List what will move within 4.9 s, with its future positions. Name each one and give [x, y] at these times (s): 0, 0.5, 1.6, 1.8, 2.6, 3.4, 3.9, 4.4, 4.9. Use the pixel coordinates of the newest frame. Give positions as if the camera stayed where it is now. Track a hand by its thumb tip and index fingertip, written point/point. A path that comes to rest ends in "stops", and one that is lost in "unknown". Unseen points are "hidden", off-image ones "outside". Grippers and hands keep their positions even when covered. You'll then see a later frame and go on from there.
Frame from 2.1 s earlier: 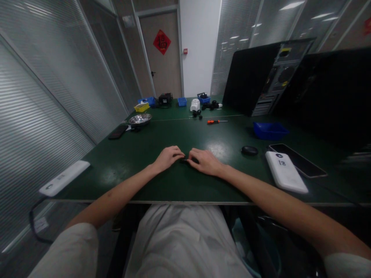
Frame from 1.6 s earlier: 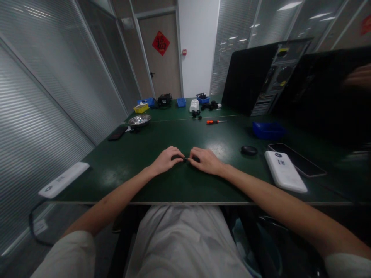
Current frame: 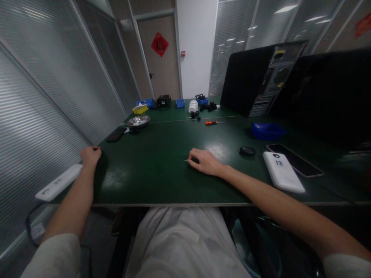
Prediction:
small black plastic part: hidden hidden hidden [127, 147] [182, 162] stops
left hand: [100, 150]/[99, 150] [100, 150]/[99, 151] [108, 149]/[106, 149] [128, 147]/[128, 146] [183, 165]/[184, 161] [181, 164]/[183, 161] [182, 164]/[186, 164] [181, 159]/[184, 160] [182, 165]/[184, 162]

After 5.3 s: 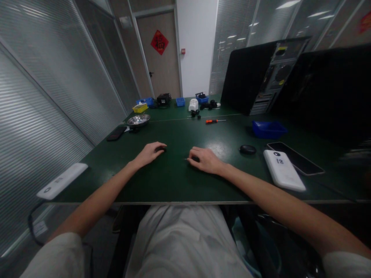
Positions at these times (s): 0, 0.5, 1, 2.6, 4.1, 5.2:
small black plastic part: [164, 148] [107, 147] [106, 147] [107, 148] [183, 160] [183, 159]
left hand: [163, 152]/[167, 148] [109, 148]/[107, 146] [107, 147]/[106, 145] [108, 147]/[107, 150] [182, 162]/[185, 160] [182, 161]/[185, 159]

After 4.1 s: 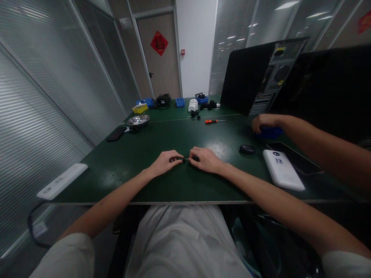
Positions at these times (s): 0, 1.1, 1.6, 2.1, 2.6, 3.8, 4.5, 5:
small black plastic part: [183, 160] [183, 159] [183, 161] [183, 160] [182, 160] [121, 143] [108, 146] [108, 146]
left hand: [182, 162]/[185, 160] [181, 161]/[184, 158] [184, 163]/[187, 162] [183, 161]/[185, 162] [182, 159]/[186, 159] [122, 144]/[122, 142] [108, 147]/[109, 145] [108, 148]/[109, 145]

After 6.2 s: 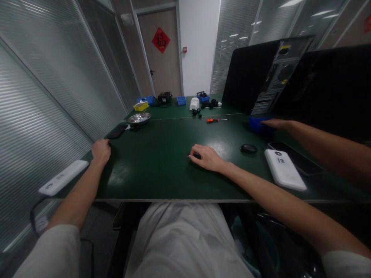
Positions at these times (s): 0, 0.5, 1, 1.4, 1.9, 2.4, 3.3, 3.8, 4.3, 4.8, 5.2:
small black plastic part: [134, 142] [156, 140] [184, 156] [185, 157] [185, 155] [186, 157] [184, 154] [184, 156] [118, 139] [105, 146] [104, 147]

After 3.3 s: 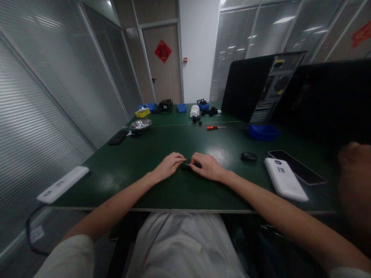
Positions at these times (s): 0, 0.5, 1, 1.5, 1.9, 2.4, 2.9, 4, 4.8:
small black plastic part: [185, 162] [185, 163] [120, 146] [106, 152] [105, 153] [106, 154] [111, 150] [185, 164] [186, 166]
left hand: [183, 163]/[189, 163] [185, 166]/[188, 164] [122, 147]/[122, 145] [107, 153]/[106, 151] [107, 153]/[106, 152] [108, 153]/[106, 154] [114, 150]/[114, 151] [185, 166]/[187, 164] [186, 168]/[188, 166]

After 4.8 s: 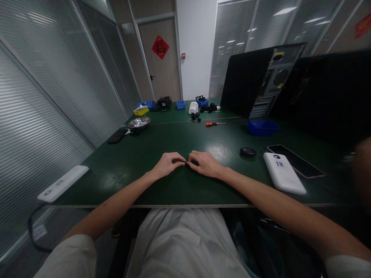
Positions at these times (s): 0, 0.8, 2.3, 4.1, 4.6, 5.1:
small black plastic part: [185, 162] [185, 161] [140, 147] hidden hidden [107, 151]
left hand: [184, 164]/[186, 163] [185, 163]/[186, 162] [141, 149]/[142, 146] [105, 150]/[104, 151] stops

